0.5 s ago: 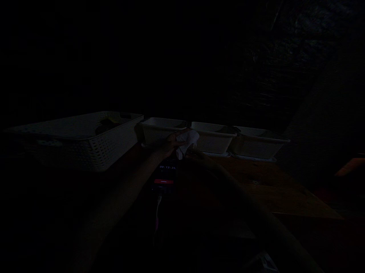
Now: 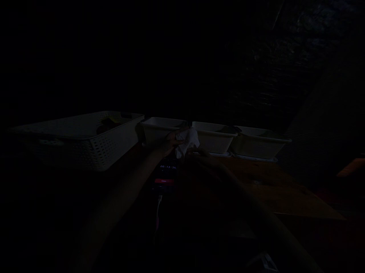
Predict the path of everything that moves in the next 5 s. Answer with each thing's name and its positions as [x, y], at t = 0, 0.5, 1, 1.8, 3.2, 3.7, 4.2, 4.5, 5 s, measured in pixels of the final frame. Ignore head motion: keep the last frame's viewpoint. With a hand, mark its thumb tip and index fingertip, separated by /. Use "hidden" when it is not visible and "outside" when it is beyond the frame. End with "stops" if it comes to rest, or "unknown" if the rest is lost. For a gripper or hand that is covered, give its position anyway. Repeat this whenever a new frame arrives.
white cloth: [188, 141] [189, 142] [182, 138] [179, 138] [181, 141] [185, 141] [185, 143] [178, 140] [179, 139]
left hand: [186, 142]/[188, 127] [187, 143]/[189, 127] [182, 136]/[180, 124] [176, 133]/[174, 124] [181, 134]/[179, 124] [183, 136]/[185, 124] [182, 138]/[183, 125] [177, 136]/[176, 124] [177, 138]/[177, 124]

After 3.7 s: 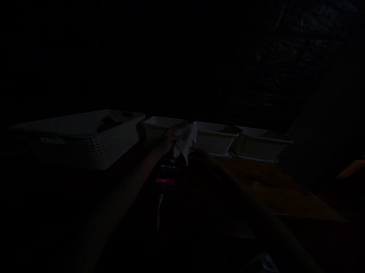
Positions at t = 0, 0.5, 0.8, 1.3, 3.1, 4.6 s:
dark-handled scissors: [195, 155] [195, 156] [199, 149] [199, 150] hidden [194, 151]
left hand: [184, 136]/[186, 124] [183, 138]/[184, 125] [178, 136]/[178, 123] [178, 138]/[178, 124] [187, 146]/[188, 130] [190, 146]/[190, 135]

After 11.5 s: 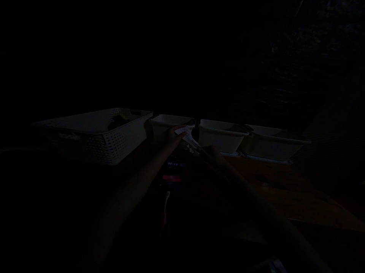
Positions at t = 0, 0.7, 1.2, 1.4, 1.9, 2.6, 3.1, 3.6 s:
white cloth: [188, 138] [186, 136] [186, 136] [187, 136] [190, 138] [196, 149] [200, 146] [200, 141]
dark-handled scissors: [202, 151] [201, 151] [201, 152] [202, 152] [205, 148] [208, 148] [213, 147] [215, 148]
left hand: [187, 132]/[185, 126] [186, 131]/[185, 125] [186, 132]/[185, 125] [187, 132]/[186, 125] [190, 134]/[191, 123] [198, 145]/[204, 134] [197, 142]/[200, 130] [190, 132]/[190, 121]
right hand: [198, 149]/[203, 158] [198, 149]/[201, 159] [197, 152]/[201, 159] [197, 152]/[200, 159] [205, 143]/[201, 148] [205, 142]/[204, 147] [211, 139]/[211, 145] [214, 137]/[213, 142]

